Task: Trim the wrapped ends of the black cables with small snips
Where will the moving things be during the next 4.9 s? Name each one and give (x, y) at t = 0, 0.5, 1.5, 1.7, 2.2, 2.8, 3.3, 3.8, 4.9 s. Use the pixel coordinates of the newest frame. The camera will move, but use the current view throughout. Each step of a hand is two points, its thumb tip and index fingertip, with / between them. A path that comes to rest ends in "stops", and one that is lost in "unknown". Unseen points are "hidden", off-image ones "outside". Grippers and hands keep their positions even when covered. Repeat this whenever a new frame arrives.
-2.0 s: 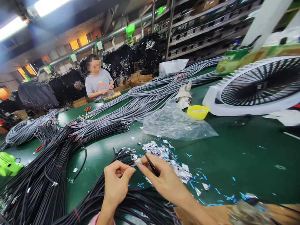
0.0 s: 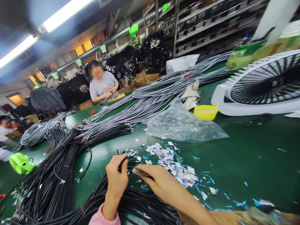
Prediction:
small black snips: (144, 174) (151, 170) (145, 168) (145, 169) (152, 171) (155, 163) (156, 167) (155, 172) (152, 164)
black cable with wrapped end: (121, 164) (123, 171) (121, 171) (121, 172) (122, 170) (128, 178) (128, 175) (129, 174) (126, 174)
left hand: (124, 160)/(129, 155) (131, 169)/(135, 164) (129, 165)/(131, 167) (129, 165)/(132, 167) (130, 161)/(134, 174) (137, 170)/(143, 180) (133, 168)/(139, 174) (134, 167)/(141, 177) (138, 171)/(137, 174)
right hand: (138, 171)/(136, 179) (136, 163)/(134, 164) (136, 164)/(131, 159) (136, 163)/(131, 163) (138, 161)/(134, 165) (142, 162)/(143, 170) (141, 166)/(148, 177) (143, 167)/(140, 172) (136, 162)/(143, 172)

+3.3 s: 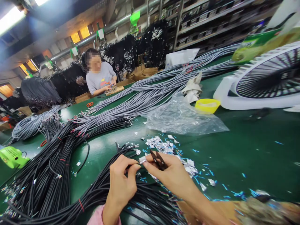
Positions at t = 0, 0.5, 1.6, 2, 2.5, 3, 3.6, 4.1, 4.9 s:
small black snips: (159, 161) (159, 166) (156, 158) (152, 163) (152, 167) (154, 167) (155, 167) (157, 165) (153, 162)
black cable with wrapped end: (128, 169) (130, 168) (127, 169) (124, 171) (122, 171) (123, 173) (124, 168) (124, 171) (128, 167)
left hand: (135, 162)/(140, 167) (135, 161)/(142, 171) (140, 164)/(139, 168) (130, 161)/(135, 165) (126, 161)/(134, 164) (126, 161)/(134, 165) (128, 161)/(134, 164) (136, 160)/(137, 175) (136, 160)/(142, 173)
right hand: (143, 160)/(150, 171) (146, 161)/(142, 166) (139, 156)/(145, 166) (136, 160)/(141, 166) (139, 159)/(131, 163) (139, 160)/(131, 163) (141, 159)/(134, 160) (140, 161)/(140, 163) (144, 158)/(147, 166)

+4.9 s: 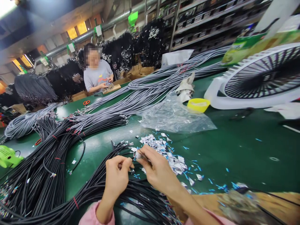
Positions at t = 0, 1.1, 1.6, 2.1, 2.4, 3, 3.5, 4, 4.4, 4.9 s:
small black snips: (145, 159) (163, 150) (147, 162) (156, 152) (153, 156) (153, 159) (153, 160) (149, 165) (149, 156) (146, 165)
black cable with wrapped end: (122, 165) (121, 168) (119, 166) (118, 168) (119, 168) (119, 167) (118, 167) (121, 169) (120, 171) (115, 169)
left hand: (130, 157)/(135, 170) (129, 159)/(135, 170) (127, 157)/(134, 167) (128, 159)/(130, 165) (129, 160)/(130, 167) (130, 160)/(131, 167) (128, 160)/(129, 165) (132, 165)/(132, 170) (129, 162)/(132, 170) (120, 159)/(125, 166)
right hand: (137, 156)/(140, 163) (145, 145)/(148, 156) (140, 158)/(134, 159) (139, 150)/(139, 155) (135, 154)/(135, 162) (135, 155)/(137, 165) (135, 157)/(140, 168) (137, 160)/(136, 165) (131, 157)/(138, 168) (133, 159)/(125, 160)

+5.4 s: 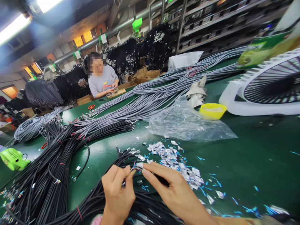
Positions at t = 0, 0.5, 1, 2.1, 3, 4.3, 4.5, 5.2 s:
small black snips: (157, 177) (158, 179) (161, 170) hidden (155, 165) (162, 165) (154, 170) (142, 183)
left hand: (128, 169)/(135, 175) (132, 165)/(133, 187) (139, 173)/(139, 181) (136, 167)/(138, 177) (136, 169)/(139, 179) (138, 171)/(141, 180) (138, 172)/(142, 185) (135, 165)/(136, 180)
right hand: (143, 168)/(132, 168) (143, 169)/(134, 171) (139, 167)/(146, 173) unknown

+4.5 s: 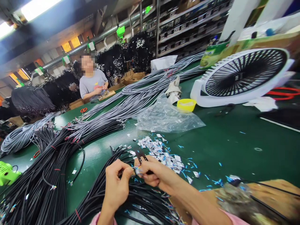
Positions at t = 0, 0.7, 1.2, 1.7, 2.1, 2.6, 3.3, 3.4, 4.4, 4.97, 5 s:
small black snips: (143, 161) (134, 175) (153, 158) (158, 152) (138, 182) (148, 163) (145, 166) (145, 166) (151, 162) (151, 171) (151, 172)
black cable with wrapped end: hidden hidden hidden hidden (118, 165) (125, 171) (120, 171) (120, 171) (124, 173) stops
left hand: (130, 165)/(134, 177) (127, 159)/(129, 174) (130, 162)/(133, 172) (132, 169)/(136, 167) (122, 157)/(127, 149) (129, 165)/(134, 166) (126, 162)/(129, 165) (126, 162)/(128, 164) (133, 164)/(136, 173) (134, 164)/(137, 173) (132, 162)/(135, 174)
right hand: (138, 167)/(139, 168) (134, 168)/(130, 176) (134, 160)/(131, 153) (145, 147)/(142, 158) (145, 181)/(140, 190) (136, 159)/(140, 171) (131, 160)/(126, 161) (131, 160)/(126, 161) (138, 163)/(137, 170) stops

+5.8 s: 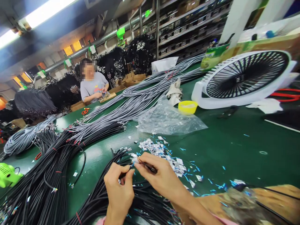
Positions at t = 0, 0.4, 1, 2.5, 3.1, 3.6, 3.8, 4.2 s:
small black snips: (149, 167) (150, 163) (153, 168) (147, 171) (149, 170) (151, 172) (148, 168) (145, 160)
black cable with wrapped end: (123, 175) (125, 178) (123, 176) (118, 180) (119, 173) (118, 174) (121, 179) (123, 175)
left hand: (130, 168)/(133, 173) (137, 170)/(136, 179) (128, 168)/(132, 175) (121, 168)/(129, 173) (124, 167)/(127, 170) (126, 162)/(130, 179) (133, 168)/(134, 176) (134, 169)/(137, 174)
right hand: (136, 161)/(138, 171) (140, 162)/(139, 168) (136, 164)/(140, 174) (132, 166)/(126, 171) (134, 164)/(128, 166) (135, 165)/(132, 171) (134, 166)/(137, 169) (134, 162)/(138, 169)

